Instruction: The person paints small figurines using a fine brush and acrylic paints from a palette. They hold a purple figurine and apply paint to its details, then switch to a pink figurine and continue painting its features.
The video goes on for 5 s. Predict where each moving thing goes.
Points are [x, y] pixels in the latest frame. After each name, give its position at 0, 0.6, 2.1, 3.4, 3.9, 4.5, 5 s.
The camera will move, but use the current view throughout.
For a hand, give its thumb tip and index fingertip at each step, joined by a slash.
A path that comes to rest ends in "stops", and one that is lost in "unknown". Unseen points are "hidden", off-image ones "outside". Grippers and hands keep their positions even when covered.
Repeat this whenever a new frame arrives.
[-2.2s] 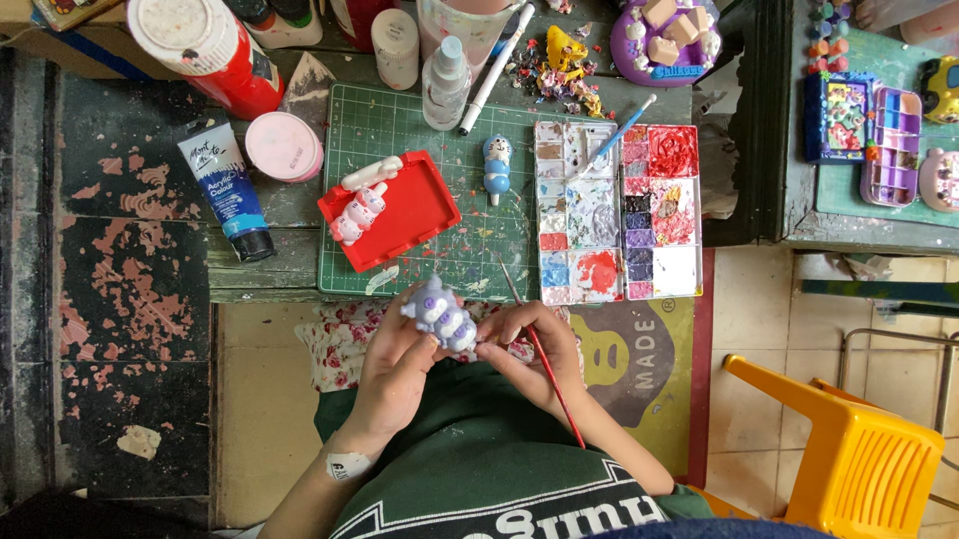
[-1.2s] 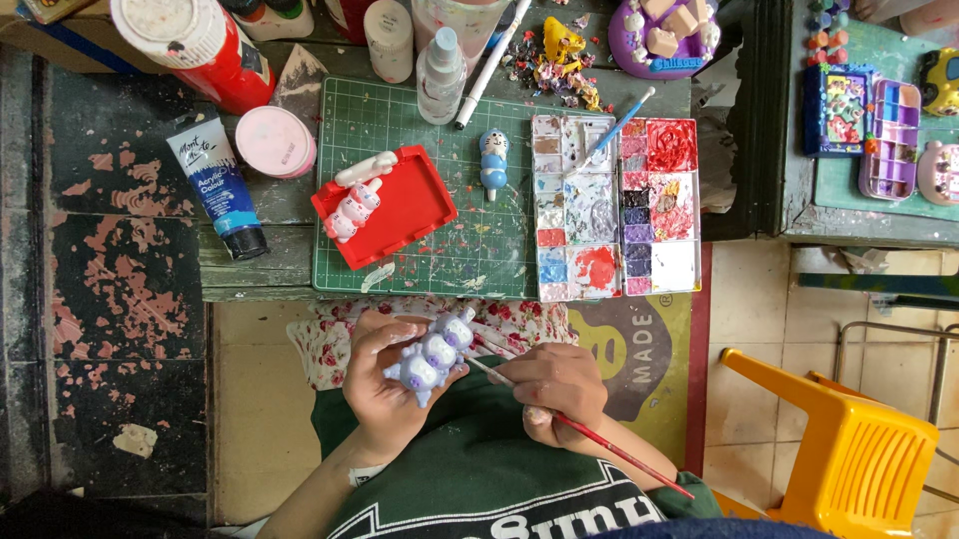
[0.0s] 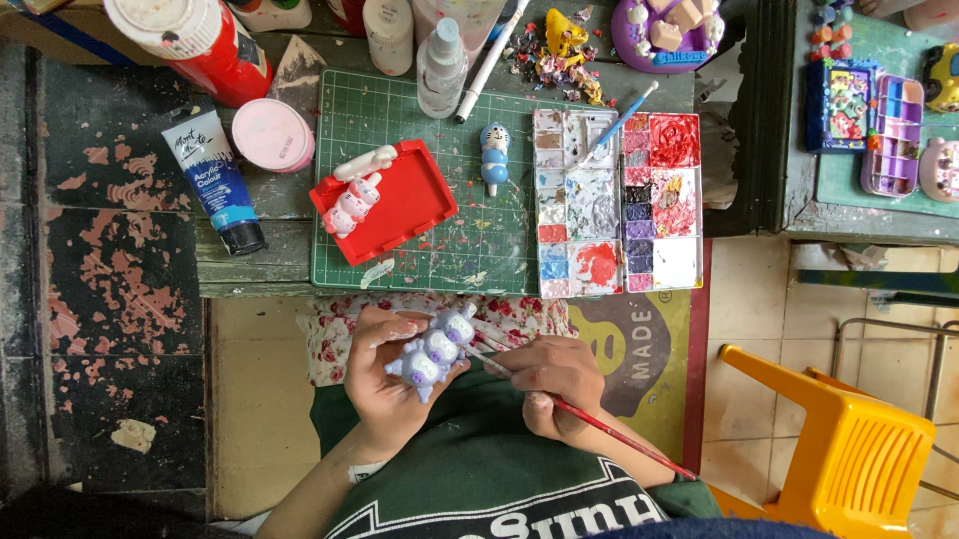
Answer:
purple stacked figurine: [437, 349] [437, 347] [436, 341] [441, 303] [447, 294] [438, 280] [437, 283]
red-handled fine paintbrush: [581, 415] [581, 418] [590, 412] [541, 341] [524, 348] [530, 350] [622, 289]
left hand: [466, 364]/[408, 327] [466, 361]/[410, 325] [460, 356]/[410, 317] [436, 328]/[425, 265] [430, 314]/[442, 274] [416, 291]/[439, 260] [423, 301]/[429, 257]
right hand: [529, 390]/[520, 382] [526, 397]/[517, 390] [536, 384]/[526, 378] [483, 321]/[510, 312] [466, 331]/[493, 320] [509, 298]/[516, 285] [583, 274]/[561, 267]

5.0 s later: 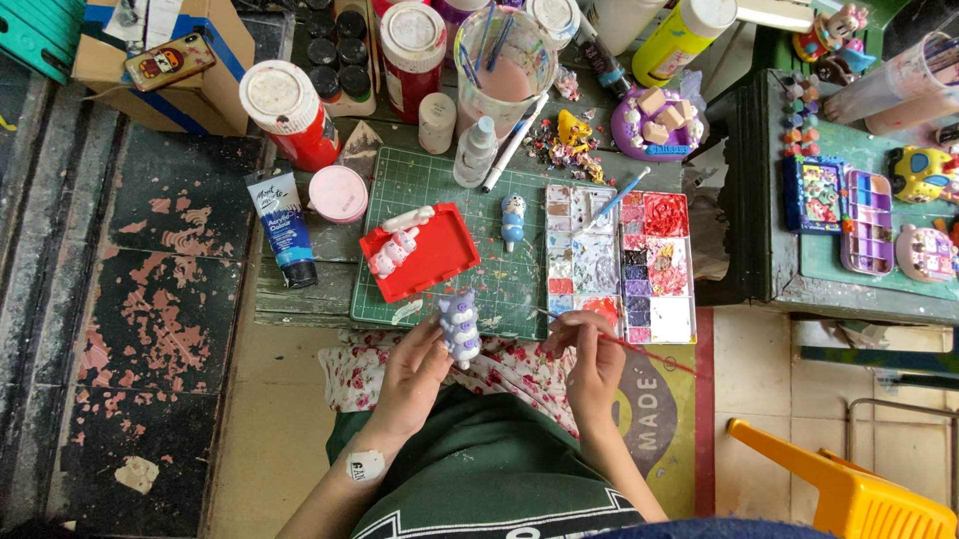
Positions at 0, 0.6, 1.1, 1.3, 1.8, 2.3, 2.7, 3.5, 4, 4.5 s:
purple stacked figurine: [460, 326] [461, 322] [494, 315] [509, 308] [512, 293] stops
pink stacked kitty figurine: [393, 252] [393, 252] [393, 252] [393, 252] [393, 252] [393, 252] [393, 252] [364, 286] [333, 304] [405, 338]
red-handled fine paintbrush: [622, 343] [631, 345] [612, 369] [627, 369] [639, 373] [638, 364] [646, 354] [463, 320] [434, 295] [670, 298]
left hand: [445, 343]/[452, 305] [446, 338]/[453, 304] [478, 320]/[482, 298] [494, 312]/[495, 290] [497, 299]/[492, 273] [510, 331]/[495, 276] [398, 278]/[373, 245] [359, 306]/[347, 269] [329, 318]/[314, 282] [389, 309]/[407, 294]
right hand: [587, 327]/[568, 320] [586, 324]/[583, 315] [582, 330]/[573, 318] [601, 333]/[590, 315] [613, 336]/[603, 318] [611, 327]/[600, 309] [623, 319]/[612, 302] [448, 301]/[445, 288] [433, 289]/[423, 273] [661, 271]/[650, 284]

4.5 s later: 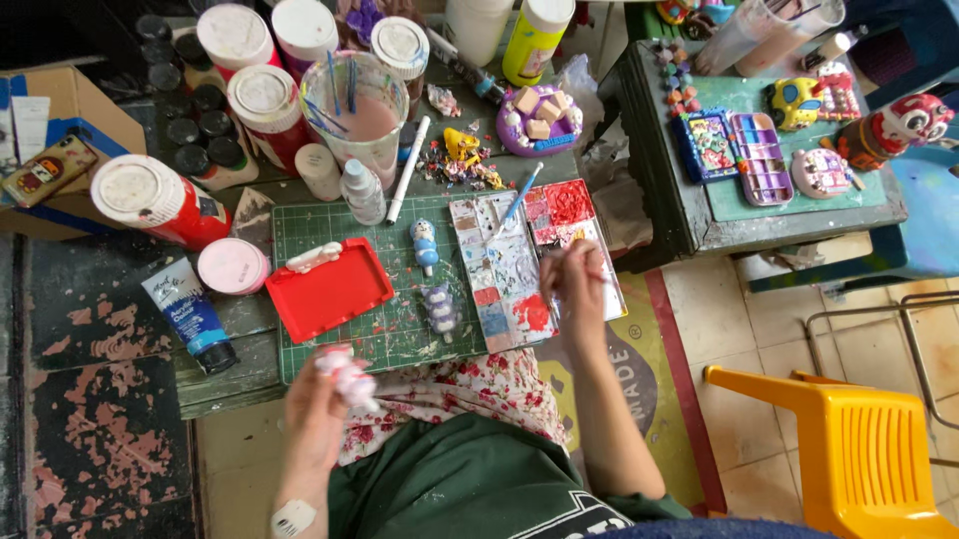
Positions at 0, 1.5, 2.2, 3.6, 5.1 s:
pink stacked kitty figurine: [348, 379] [297, 429] [304, 389] [386, 380] [408, 415]
red-handled fine paintbrush: [587, 273] [407, 413] hidden [568, 347] [549, 443]
left hand: [324, 355]/[342, 335] [280, 396]/[326, 377] [277, 363]/[309, 338] [378, 390]/[381, 353] [439, 422]/[386, 413]
right hand: [573, 250]/[567, 264] [403, 423]/[407, 410] [396, 419]/[401, 408] [527, 342]/[532, 339] [481, 416]/[497, 419]

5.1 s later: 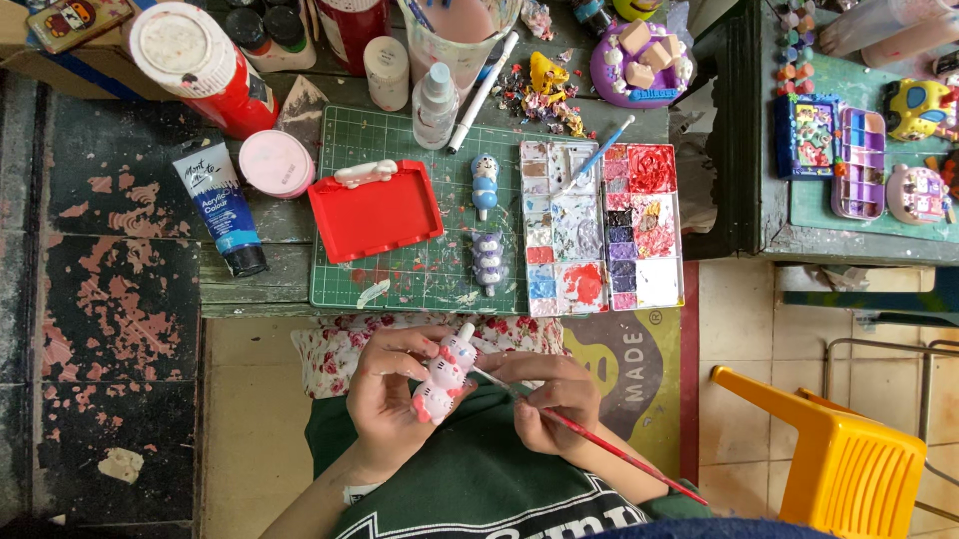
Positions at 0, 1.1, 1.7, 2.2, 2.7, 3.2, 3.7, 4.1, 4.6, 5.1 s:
left hand: [472, 388]/[422, 369] [469, 384]/[415, 383] [470, 394]/[413, 383] [466, 390]/[412, 381] [466, 401]/[408, 386] [470, 392]/[407, 388] [471, 395]/[409, 389] [471, 393]/[412, 382] [468, 399]/[418, 387] [470, 394]/[420, 384]
right hand: [520, 393]/[534, 398] [507, 394]/[523, 404] [498, 389]/[517, 384] [504, 391]/[521, 391] [499, 395]/[519, 398] [501, 393]/[519, 388] [508, 394]/[525, 391] [517, 398]/[533, 404] [503, 401]/[521, 409] [514, 398]/[527, 409]

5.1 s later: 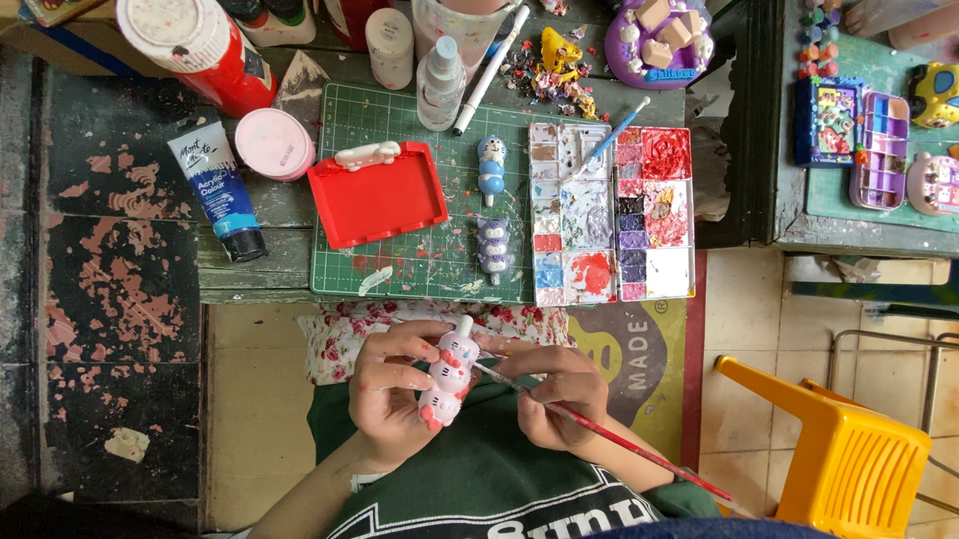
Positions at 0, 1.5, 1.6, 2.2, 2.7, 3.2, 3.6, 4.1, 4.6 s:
pink stacked kitty figurine: [450, 376] [443, 357] stops
red-handled fine paintbrush: [602, 431] [605, 303] [608, 305] [619, 317] [625, 323] [627, 327] [630, 325] stops
left hand: [475, 383]/[423, 373] [443, 380]/[446, 331] stops
right hand: [521, 388]/[534, 400] [543, 330]/[539, 336] [543, 334]/[538, 337] [539, 345]/[537, 345] [539, 348]/[535, 348] [540, 348]/[536, 348] [546, 340]/[540, 341] [548, 335]/[541, 340] [550, 334]/[543, 339]

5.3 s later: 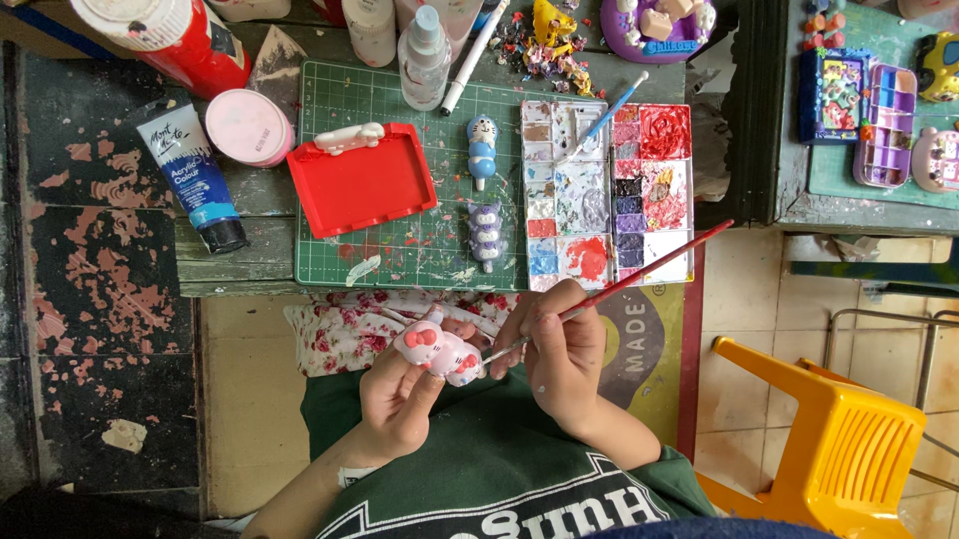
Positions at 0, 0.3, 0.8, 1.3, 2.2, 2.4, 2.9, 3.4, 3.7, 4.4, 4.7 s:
pink stacked kitty figurine: [439, 352] [441, 352] [444, 371] [447, 374] [444, 378] [444, 378] [444, 377] [444, 377] [443, 379] [443, 377] [440, 367]
red-handled fine paintbrush: [607, 292] [616, 293] [672, 369] [654, 443] [653, 437] [653, 440] [644, 447] [640, 449] [631, 447] [639, 451] [666, 325]
left hand: [437, 372]/[437, 322] [440, 372]/[443, 326] [460, 390]/[433, 344] [469, 393]/[430, 355] [474, 393]/[432, 359] [473, 392]/[431, 360] [473, 392]/[431, 357] [471, 392]/[429, 357] [471, 393]/[430, 361] [464, 389]/[423, 355] [455, 382]/[427, 342]
right hand: [546, 310]/[538, 321] [553, 308]/[543, 317] [579, 366]/[575, 351] [555, 387]/[546, 375] [535, 375]/[531, 368] [534, 377]/[525, 375] [528, 383]/[524, 387] [534, 388]/[530, 391] [529, 387]/[525, 392] [560, 390]/[553, 390] [612, 340]/[590, 332]

